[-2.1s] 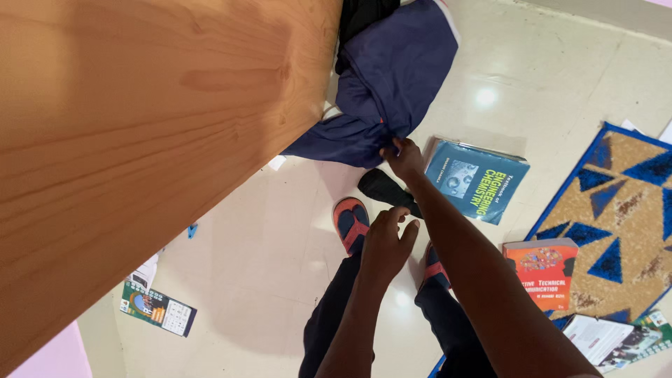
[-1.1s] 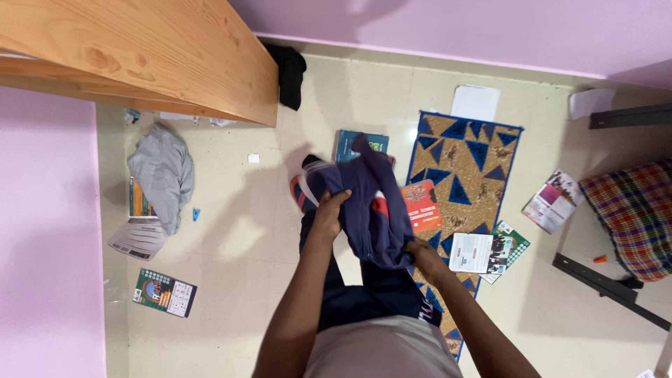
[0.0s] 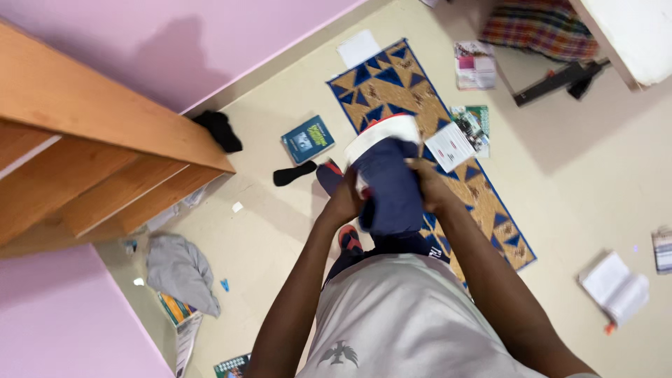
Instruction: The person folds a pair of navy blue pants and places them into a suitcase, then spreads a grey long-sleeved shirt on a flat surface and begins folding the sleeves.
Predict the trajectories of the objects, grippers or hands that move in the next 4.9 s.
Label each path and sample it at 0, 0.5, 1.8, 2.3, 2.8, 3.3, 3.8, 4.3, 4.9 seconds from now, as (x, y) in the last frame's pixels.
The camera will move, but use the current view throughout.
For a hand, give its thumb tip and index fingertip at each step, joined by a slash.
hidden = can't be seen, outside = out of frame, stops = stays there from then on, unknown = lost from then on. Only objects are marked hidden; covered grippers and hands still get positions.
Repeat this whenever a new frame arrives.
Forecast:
navy pants with white and red stripes: (386, 178) (469, 208) outside outside outside outside outside outside outside
left hand: (372, 186)/(361, 153) (464, 179)/(461, 170) outside outside outside outside outside outside outside
right hand: (407, 159)/(383, 159) (516, 224)/(505, 196) outside outside outside outside outside outside outside

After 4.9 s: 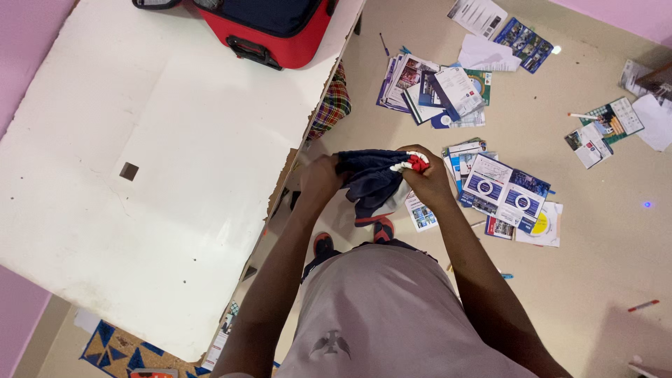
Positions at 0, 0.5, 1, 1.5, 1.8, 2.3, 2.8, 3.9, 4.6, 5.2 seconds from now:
navy pants with white and red stripes: (375, 176) (395, 158) (401, 118) (445, 114) (428, 117) (431, 125) (444, 126) (333, 107) (150, 156) (241, 162)
left hand: (347, 173)/(339, 163) (346, 159)/(348, 143) (397, 170)/(383, 159) (398, 176)/(396, 168) (412, 179)/(400, 171) (377, 194)/(371, 184) (362, 215)/(359, 208) (302, 214)/(306, 220) (64, 226)/(48, 222) (268, 247)/(256, 236)
right hand: (404, 173)/(397, 155) (444, 145)/(442, 131) (418, 133)/(413, 132) (439, 116)/(431, 114) (445, 123)/(437, 120) (480, 117)/(471, 111) (539, 102)/(516, 104) (366, 56)/(350, 57) (246, 57)/(249, 58) (306, 145)/(306, 148)

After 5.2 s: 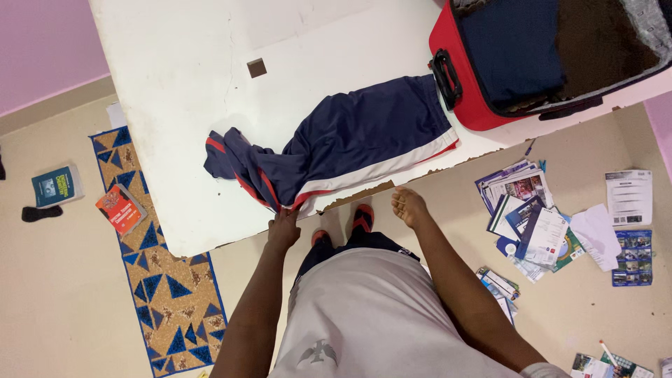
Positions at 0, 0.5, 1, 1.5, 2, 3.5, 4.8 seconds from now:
navy pants with white and red stripes: (341, 145) (336, 144) (333, 139) (336, 157) (293, 177) (258, 193) (255, 195)
left hand: (296, 229)/(296, 210) (278, 218)/(276, 211) (235, 160)/(233, 133) (236, 205)/(231, 195) (176, 243)/(186, 229) (161, 218)/(158, 215) (164, 220)/(155, 220)
right hand: (402, 187)/(399, 187) (353, 192)/(349, 189) (317, 210)/(317, 207) (305, 243)/(305, 240) (258, 281)/(257, 274) (168, 240)/(187, 247) (176, 249)/(184, 256)

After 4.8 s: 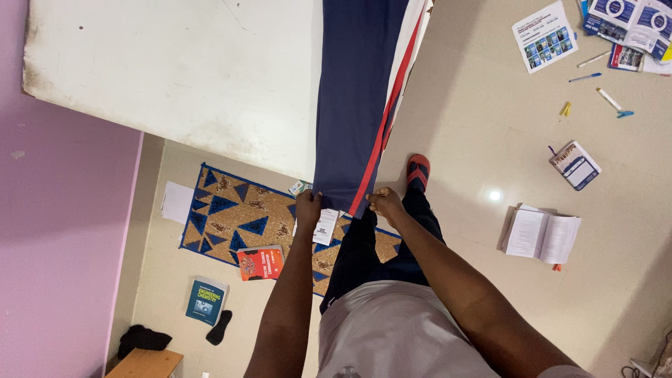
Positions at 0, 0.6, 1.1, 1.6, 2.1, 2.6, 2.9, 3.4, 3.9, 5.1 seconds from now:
navy pants with white and red stripes: (362, 79) (364, 71) (371, 54) (371, 50) (371, 51) (370, 46) (369, 51) (376, 27) (375, 17) outside
left hand: (320, 192)/(314, 200) (329, 189)/(334, 184) (340, 192)/(348, 183) (341, 195)/(347, 188) (340, 196)/(347, 189) (336, 199)/(343, 193) (326, 195)/(334, 200) (336, 116)/(336, 137) (345, 130)/(324, 117) outside
right hand: (361, 190)/(369, 194) (374, 169)/(374, 181) (381, 177)/(379, 169) (387, 175)/(378, 174) (383, 180)/(371, 188) (375, 199)/(370, 194) (376, 200)/(387, 176) (400, 123)/(388, 126) (392, 126)/(395, 121) (427, 51)/(413, 37)

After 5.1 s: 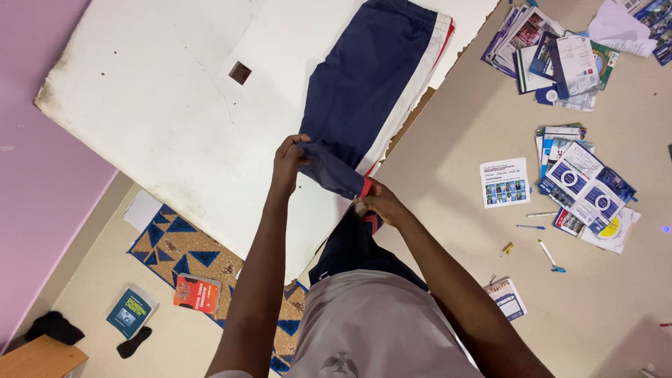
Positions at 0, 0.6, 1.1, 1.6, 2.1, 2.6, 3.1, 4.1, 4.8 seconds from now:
navy pants with white and red stripes: (370, 100) (375, 79) (372, 79) (370, 73) (371, 79) (370, 81) (369, 87) (346, 117) (356, 91)
left hand: (301, 146)/(308, 140) (336, 101)/(323, 82) (313, 131)/(304, 147) (351, 118)/(351, 93) (378, 118)/(349, 92) (390, 116)/(354, 90) (386, 118)/(353, 89) (311, 149)/(309, 149) (362, 98)/(350, 107)
right hand: (358, 201)/(355, 182) (380, 132)/(389, 134) (341, 173)/(342, 148) (360, 133)/(358, 112) (389, 124)/(385, 112) (394, 72)/(380, 50) (428, 29)/(437, 10) (358, 176)/(341, 157) (363, 140)/(369, 88)

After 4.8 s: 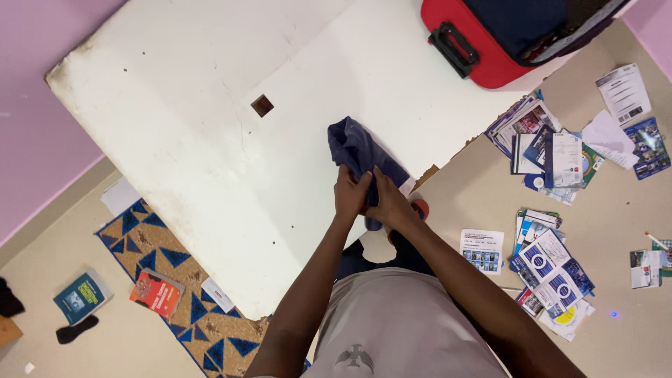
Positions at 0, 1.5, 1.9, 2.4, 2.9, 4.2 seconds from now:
navy pants with white and red stripes: (365, 166) (626, 85) outside outside outside outside
left hand: (369, 174)/(356, 178) (606, 62)/(581, 32) outside outside outside outside
right hand: (360, 213)/(378, 167) (662, 125)/(645, 116) outside outside outside outside

